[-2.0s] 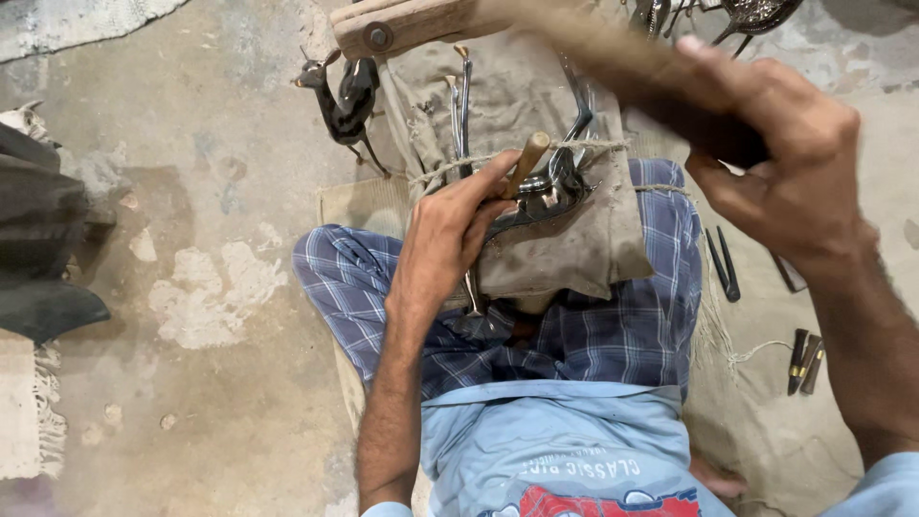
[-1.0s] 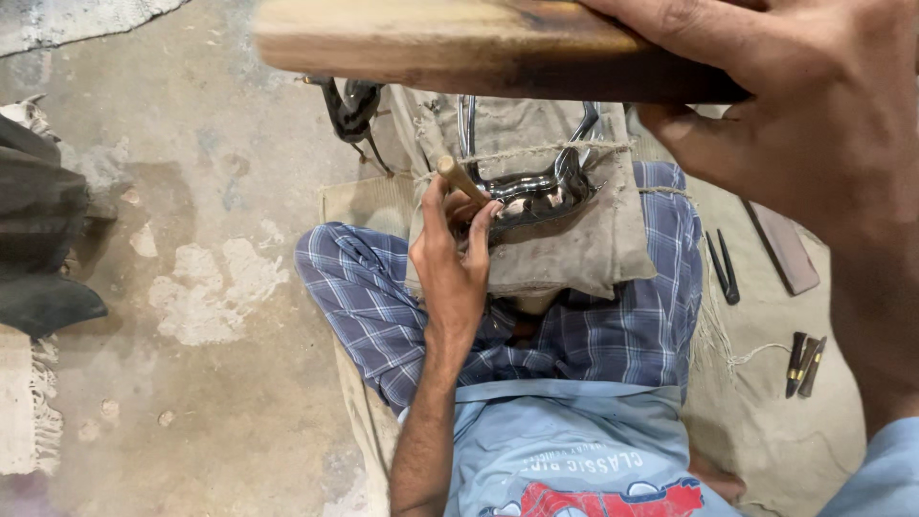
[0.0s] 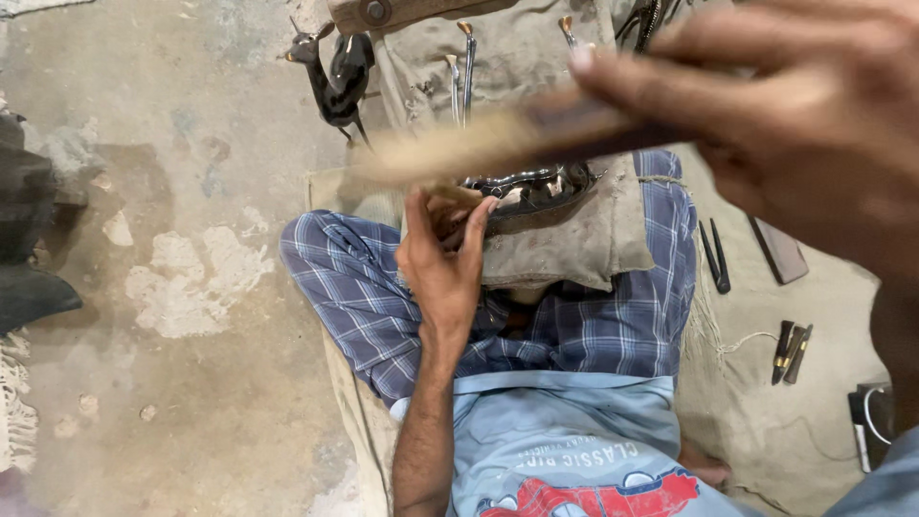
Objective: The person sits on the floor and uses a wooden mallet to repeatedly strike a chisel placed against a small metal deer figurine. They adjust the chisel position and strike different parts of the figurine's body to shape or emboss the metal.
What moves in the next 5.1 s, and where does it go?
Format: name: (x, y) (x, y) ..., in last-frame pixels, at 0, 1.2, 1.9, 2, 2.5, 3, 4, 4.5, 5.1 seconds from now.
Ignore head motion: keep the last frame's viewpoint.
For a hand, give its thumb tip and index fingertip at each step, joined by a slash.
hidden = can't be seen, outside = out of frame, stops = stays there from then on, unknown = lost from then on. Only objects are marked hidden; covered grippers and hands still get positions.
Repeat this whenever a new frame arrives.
flat wooden mallet: (567, 126) (535, 73) (583, 97) (551, 47) (596, 100) (687, 214) (717, 86) (832, 109) (804, 136)
wooden-handled chisel: (457, 195) (453, 180) (462, 177) (460, 183) (491, 176) (546, 208) (445, 282) (584, 334) (571, 164)
shiny metal deer figurine: (524, 192) (524, 192) (524, 192) (524, 192) (524, 192) (524, 192) (524, 192) (568, 205) (680, 198)
left hand: (486, 205)/(448, 189) (487, 192)/(440, 164) (491, 199)/(456, 169) (492, 201)/(457, 170) (500, 208)/(480, 160) (500, 234)/(530, 198) (485, 288)/(463, 262) (605, 335)/(593, 313) (545, 199)/(576, 139)
right hand: (667, 111)/(575, 50) (643, 76)/(572, 14) (659, 100)/(594, 33) (666, 91)/(614, 18) (684, 126)/(646, 55) (687, 177)/(705, 130) (687, 184)/(701, 132) (653, 183)/(699, 156) (686, 196)/(700, 190)

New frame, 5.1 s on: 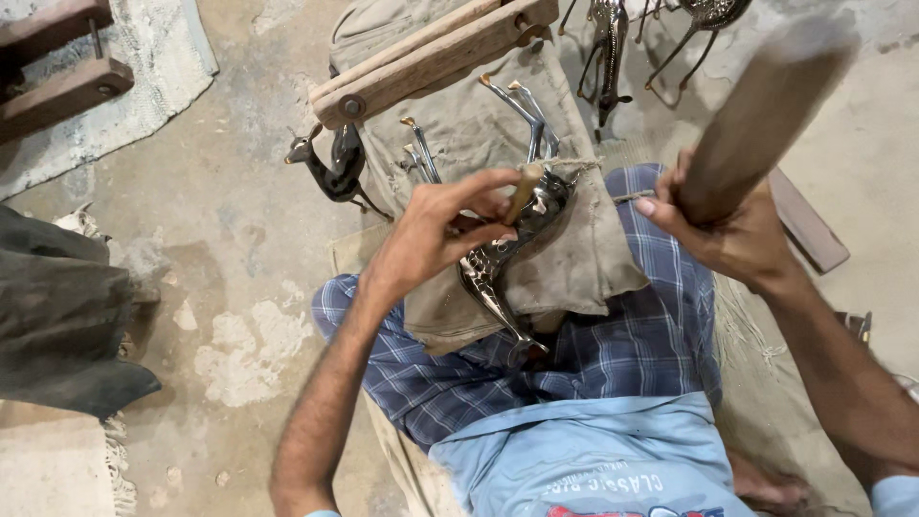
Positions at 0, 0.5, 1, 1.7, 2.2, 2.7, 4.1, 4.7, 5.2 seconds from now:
flat wooden mallet: (750, 132) (625, 201) (632, 243) (644, 176) (656, 95) (582, 104) (586, 120) (631, 204) (661, 209)
wooden-handled chisel: (520, 198) (547, 229) (528, 245) (530, 208) (503, 186) (466, 184) (495, 191) (507, 227) (553, 227)
left hand: (504, 233)/(516, 176) (515, 252)/(551, 211) (512, 257)/(552, 232) (509, 239)/(533, 195) (494, 225)/(493, 173) (471, 226)/(452, 174) (498, 231)/(488, 180) (510, 243)/(524, 193) (506, 249)/(555, 207)
right hand: (646, 208)/(661, 199) (674, 226)/(674, 190) (657, 228)/(680, 204) (654, 192)/(659, 168) (656, 139)/(632, 79) (632, 120)/(585, 83) (647, 159)/(619, 95) (677, 190)/(677, 163) (675, 224)/(682, 213)

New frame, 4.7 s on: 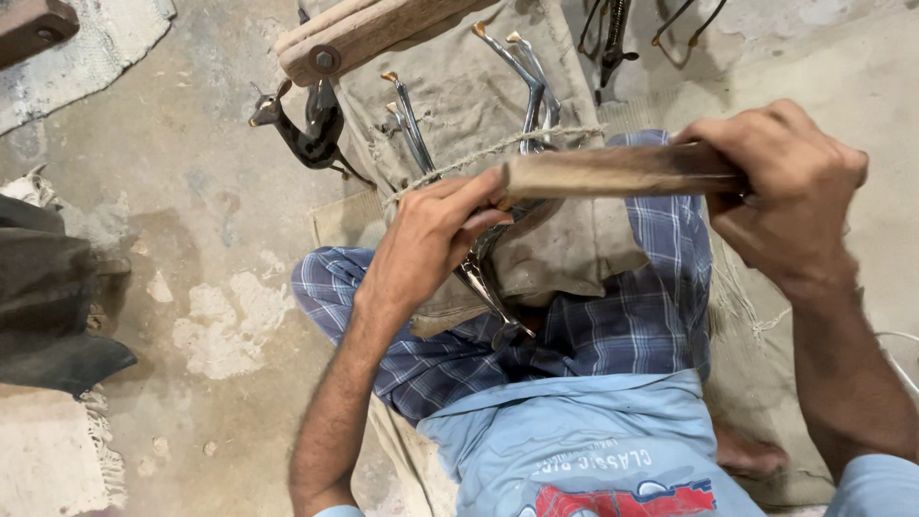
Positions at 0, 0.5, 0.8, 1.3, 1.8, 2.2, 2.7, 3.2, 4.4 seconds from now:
flat wooden mallet: (639, 172) (670, 176) (727, 218) (743, 218) (694, 130) (750, 252) (664, 248) (645, 166) (656, 108)
wooden-handled chisel: (503, 201) (554, 200) (561, 219) (558, 189) (563, 203) (569, 223) (576, 227) (532, 190) (464, 160)
left hand: (507, 219)/(522, 163) (502, 225)/(556, 178) (515, 219)/(567, 193) (523, 214)/(560, 178) (516, 219)/(564, 185) (511, 210)/(571, 198) (521, 217)/(573, 204) (510, 205)/(544, 165) (491, 193)/(453, 139)
right hand: (692, 157)/(694, 126) (685, 193)/(694, 180) (676, 209)/(692, 195) (683, 221)/(705, 206) (678, 211)/(720, 181) (686, 211)/(722, 199) (705, 218)/(725, 202) (713, 187)/(736, 150) (735, 129)/(674, 65)

